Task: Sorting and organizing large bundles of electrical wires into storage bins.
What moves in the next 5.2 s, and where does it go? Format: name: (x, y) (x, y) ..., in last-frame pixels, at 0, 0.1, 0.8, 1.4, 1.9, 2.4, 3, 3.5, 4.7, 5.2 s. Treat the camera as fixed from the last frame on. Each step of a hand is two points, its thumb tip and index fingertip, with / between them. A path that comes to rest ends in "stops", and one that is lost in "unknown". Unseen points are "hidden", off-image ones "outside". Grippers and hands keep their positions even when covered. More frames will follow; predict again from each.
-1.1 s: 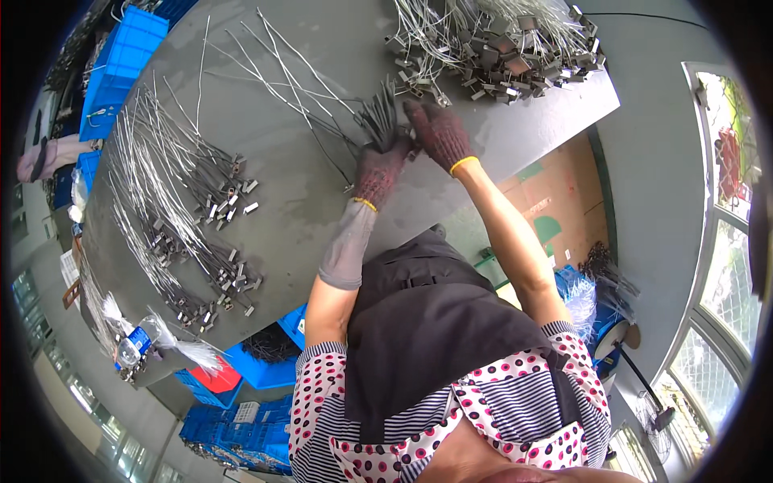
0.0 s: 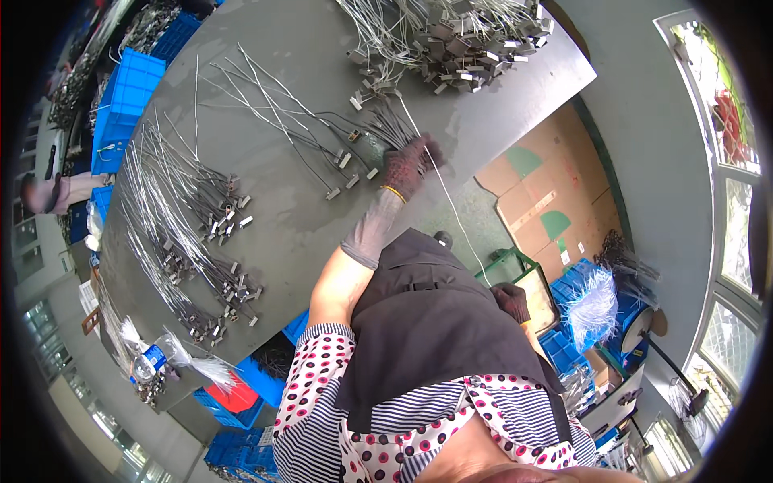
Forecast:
bundle of black sleeves: (394, 130) (384, 124) (331, 134) (363, 150) (337, 141) (345, 139) (321, 212) (346, 246) (403, 154) (352, 156)
white wire with connector: (447, 193) (452, 200) (443, 201) (417, 188) (368, 156) (311, 118) (311, 118) (311, 118) hidden hidden
small bunch of white wires: hidden hidden hidden hidden hidden hidden (387, 59) (367, 106) (389, 99) (389, 99)
left hand: (423, 137)/(429, 140) (413, 125)/(420, 127) (361, 118)/(368, 116) (390, 151)/(399, 156) (368, 140)/(372, 144) (375, 147)/(378, 153) (350, 216)/(355, 219) (378, 264)/(387, 263) (432, 161)/(437, 157) (388, 144)/(392, 140)
right hand: (494, 288)/(492, 292) (498, 295)/(497, 299) (505, 276)/(507, 283) (478, 246)/(480, 251) (446, 193)/(443, 200) (386, 99)/(398, 82) (408, 86)/(414, 82) (405, 138)/(409, 127) (502, 307)/(501, 312) (511, 305)/(512, 311)

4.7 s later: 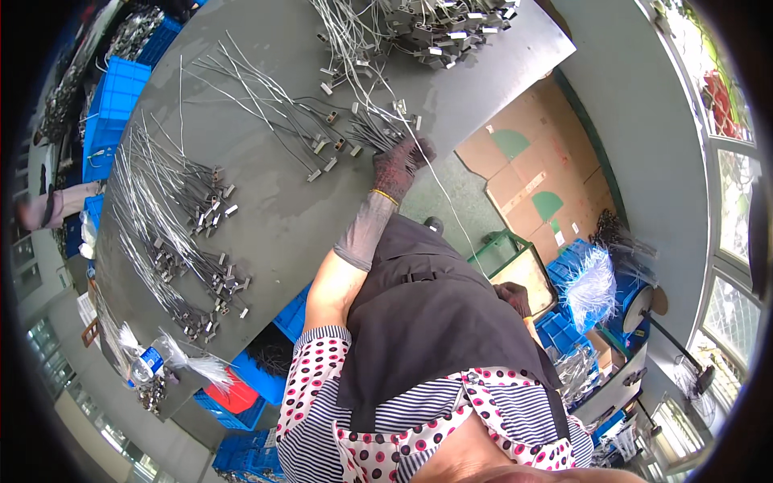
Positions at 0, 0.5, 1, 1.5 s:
bundle of black sleeves: (383, 133) (330, 135) (334, 147) (376, 127)
white wire with connector: (440, 184) (438, 191) (422, 181) (318, 84)
left hand: (412, 137)/(417, 134) (365, 121)/(369, 118) (365, 136)/(371, 136) (412, 131)/(417, 132)
right hand: (495, 285)/(495, 291) (505, 284)/(506, 290) (506, 256)/(509, 264) (427, 120)/(426, 118)

